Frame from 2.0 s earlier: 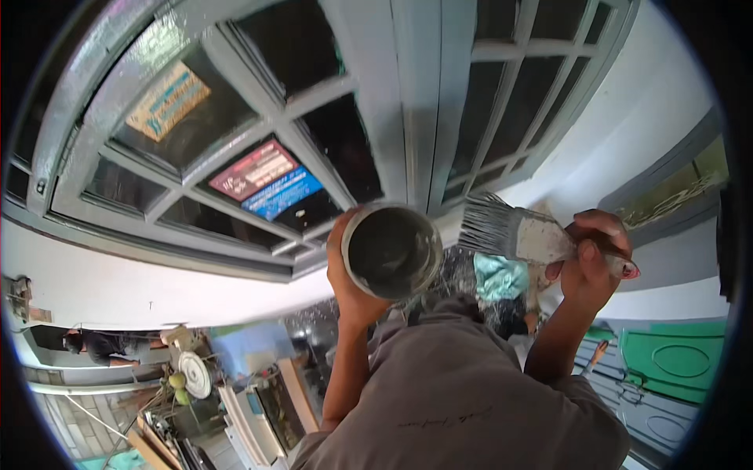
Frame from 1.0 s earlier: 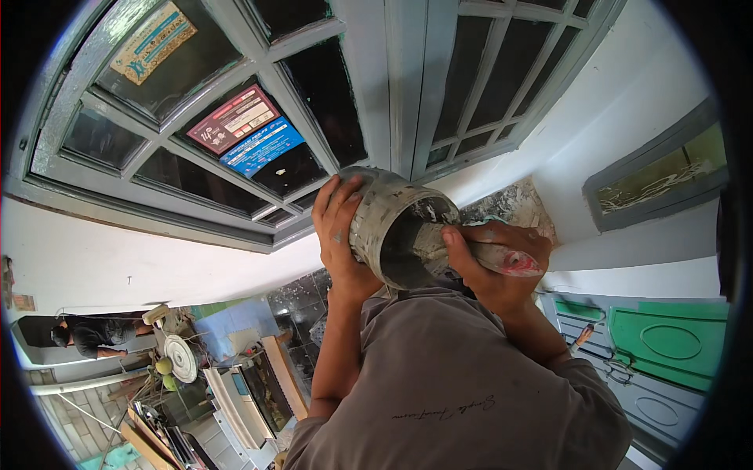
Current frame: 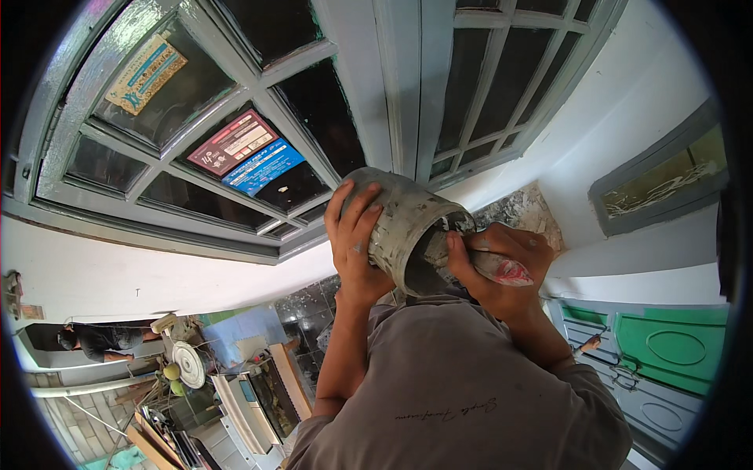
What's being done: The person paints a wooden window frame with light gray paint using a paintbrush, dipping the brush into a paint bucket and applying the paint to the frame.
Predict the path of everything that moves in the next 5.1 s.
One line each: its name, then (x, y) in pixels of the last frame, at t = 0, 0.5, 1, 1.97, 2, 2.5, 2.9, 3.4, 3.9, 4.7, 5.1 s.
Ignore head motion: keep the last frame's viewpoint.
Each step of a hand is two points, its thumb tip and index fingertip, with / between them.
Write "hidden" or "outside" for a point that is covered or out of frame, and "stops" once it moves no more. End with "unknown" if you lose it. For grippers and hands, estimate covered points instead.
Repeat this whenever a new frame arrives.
small gray paint bucket: (408, 230) (396, 217) (373, 176) (367, 168) (367, 169) (380, 183) (384, 180) (358, 172) (353, 170) (330, 172) (327, 170)
paintbrush with red-tipped handle: (459, 255) (455, 227) (448, 188) (469, 165) (470, 165) (470, 171) (471, 161) (444, 158) (428, 155) (411, 131) (399, 146)
left hand: (419, 238)/(379, 203) (430, 233)/(366, 193) (412, 209)/(350, 176) (411, 199)/(356, 167) (415, 201)/(355, 168) (426, 206)/(362, 178) (422, 200)/(357, 171) (398, 198)/(331, 169) (392, 202)/(322, 171) (376, 194)/(307, 167) (377, 203)/(301, 174)
right hand: (449, 240)/(473, 252) (459, 213)/(453, 209) (470, 173)/(460, 184) (493, 144)/(480, 165) (494, 145)/(480, 165) (487, 158)/(477, 162) (488, 143)/(469, 152) (461, 132)/(452, 150) (439, 132)/(428, 142) (431, 97)/(415, 101) (395, 127)/(391, 125)

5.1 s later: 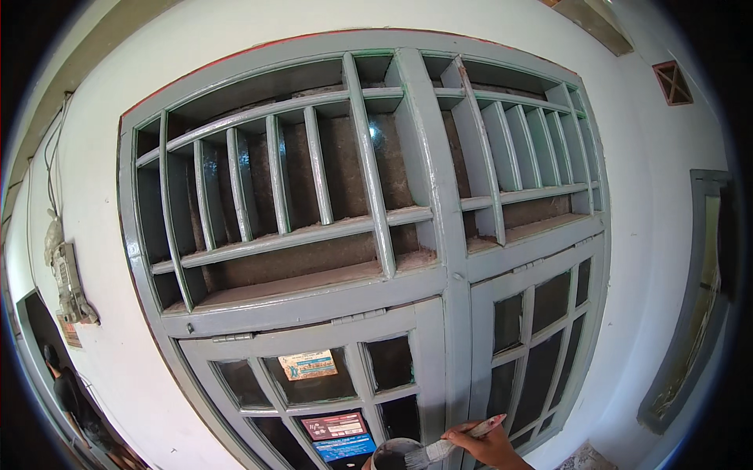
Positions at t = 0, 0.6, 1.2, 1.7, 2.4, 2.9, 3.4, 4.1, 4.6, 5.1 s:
small gray paint bucket: (398, 456) (386, 456) hidden hidden hidden hidden hidden (332, 466) stops
paintbrush with red-tipped handle: (449, 444) (442, 418) (411, 21) (408, 30) (486, 30) (469, 26) (361, 14) (369, 23) (318, 8) (312, 23)
right hand: (448, 433)/(446, 432) (446, 408)/(442, 406) (412, 10)/(413, 14) (405, 20)/(407, 25) (482, 22)/(490, 31) (464, 17)/(472, 20) (350, 8)/(364, 6) (360, 13)/(371, 22) (315, 16)/(331, 14) (313, 9)/(325, 19)

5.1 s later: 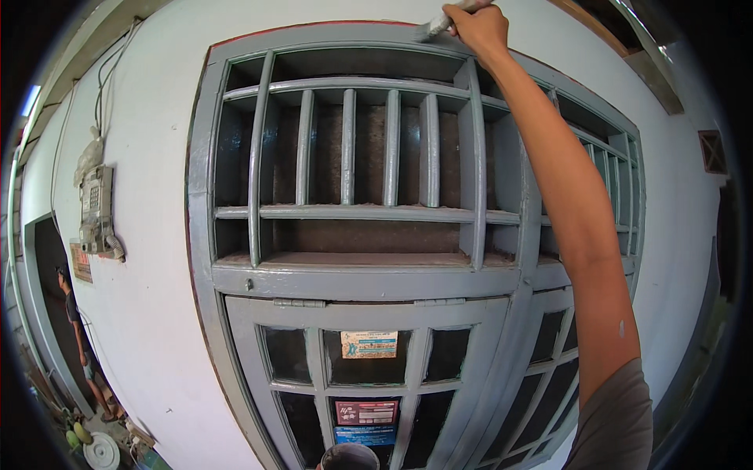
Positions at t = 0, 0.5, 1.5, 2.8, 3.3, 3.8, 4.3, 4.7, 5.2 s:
small gray paint bucket: (349, 458) (338, 458) outside outside outside outside outside outside outside
paintbrush with red-tipped handle: (446, 19) (470, 7) (608, 274) (512, 448) (505, 458) (497, 465) outside outside outside
left hand: outside/(331, 462) outside/(322, 463) outside/(349, 456) outside outside outside outside outside outside
right hand: (451, 7)/(458, 20) (463, 14)/(473, 15) (632, 261)/(623, 260) (520, 439)/(516, 441) (515, 444)/(509, 446) (507, 453)/(503, 454) outside outside outside

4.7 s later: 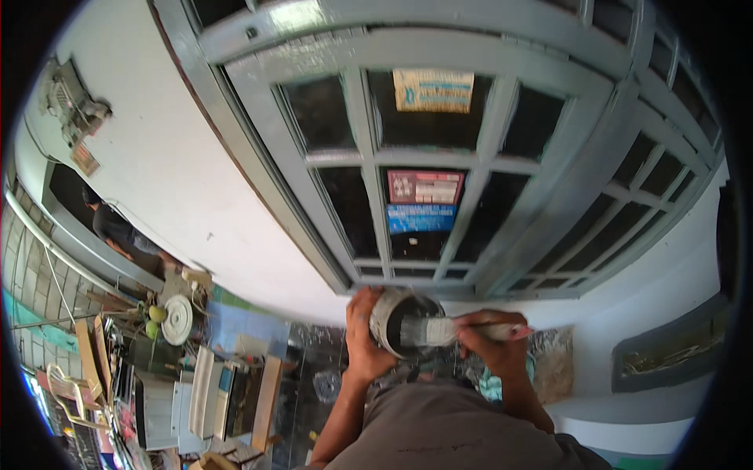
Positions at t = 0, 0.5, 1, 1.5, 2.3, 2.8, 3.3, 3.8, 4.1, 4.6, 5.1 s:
small gray paint bucket: (405, 322) (391, 312) (387, 315) (385, 331) (392, 335) (370, 297) (343, 298) (293, 270) (273, 278) (278, 294) (287, 291)
paintbrush with red-tipped handle: (453, 331) (432, 325) (426, 335) (414, 355) (421, 354) (407, 329) (389, 302) (328, 149) hidden hidden hidden
left hand: (412, 337)/(379, 293) (400, 327)/(367, 284) (394, 325)/(363, 284) (395, 341)/(361, 300) (407, 350)/(371, 309) (397, 334)/(357, 291) (372, 325)/(331, 278) (319, 298)/(280, 262) (304, 300)/(258, 267) (307, 313)/(264, 287) (317, 314)/(275, 281)
right hand: (459, 331)/(457, 323) (427, 327)/(426, 318) (424, 339)/(429, 330) (413, 355)/(420, 354) (417, 349)/(428, 346) (416, 325)/(410, 320) (404, 295)/(396, 296) (372, 109)/(362, 119) unknown

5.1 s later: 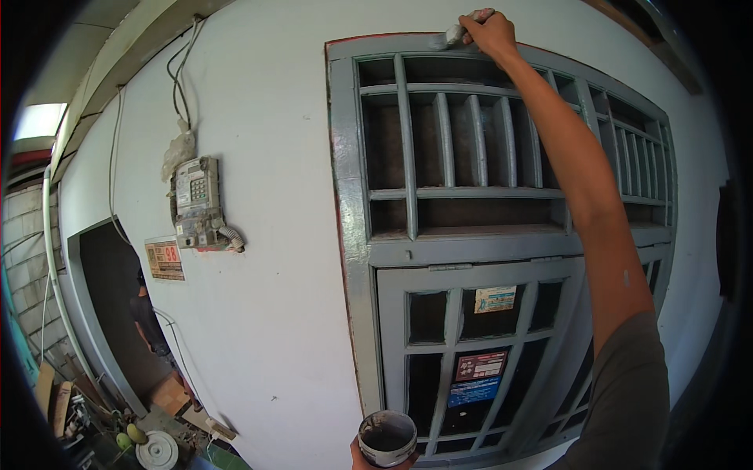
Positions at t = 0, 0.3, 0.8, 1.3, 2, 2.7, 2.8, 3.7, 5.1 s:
small gray paint bucket: (387, 439) (387, 442) (378, 449) (370, 449) (383, 444) (362, 455) (364, 454) (356, 453) (430, 427)
paintbrush with red-tipped handle: (459, 31) (489, 17) (375, 18) (346, 34) (475, 34) (406, 28) (413, 27) (341, 29) (583, 317)
left hand: (416, 453)/(374, 433) (414, 457)/(374, 438) (406, 459)/(363, 446) (401, 456)/(356, 448) (410, 453)/(370, 443) (388, 467)/(347, 455) (388, 466)/(348, 454) (385, 464)/(341, 454) (451, 450)/(420, 423)
right hand: (461, 18)/(471, 31) (483, 9)/(492, 16) (372, 17)/(383, 19) (348, 20)/(358, 28) outside/(466, 3) (408, 16)/(417, 23) (416, 16)/(426, 23) (334, 22)/(346, 21) (586, 318)/(586, 318)

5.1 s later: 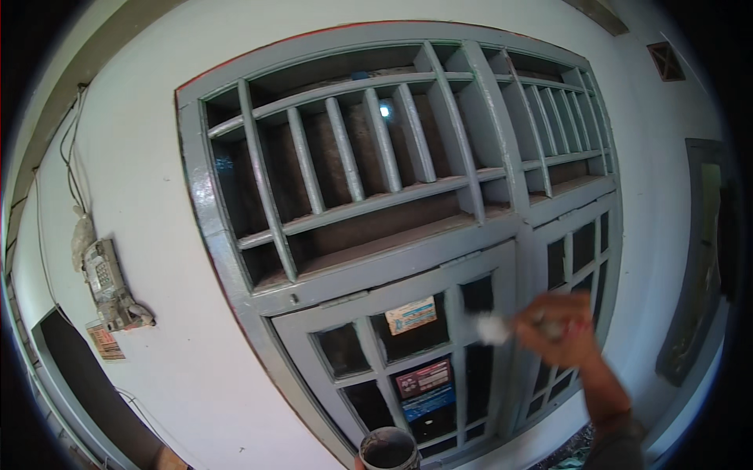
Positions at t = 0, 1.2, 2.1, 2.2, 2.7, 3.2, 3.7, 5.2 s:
small gray paint bucket: (388, 451) (508, 441) (559, 422) (560, 421) (566, 419) stops
paintbrush with red-tipped handle: (515, 327) (566, 394) (594, 409) (593, 408) (592, 414) (597, 415) (598, 412) (597, 406)
left hand: (417, 469)/(378, 448) (528, 449)/(497, 424) (561, 430)/(541, 408) (562, 427)/(542, 407) (568, 426)/(550, 406) (568, 427)/(554, 409) (570, 422)/(554, 404) (585, 424)/(558, 403)
right hand: (519, 327)/(519, 328) (580, 386)/(572, 384) (592, 421)/(597, 401) (587, 421)/(594, 403) (584, 423)/(592, 409) (587, 424)/(598, 411) (589, 419)/(598, 407) (600, 399)/(598, 399)

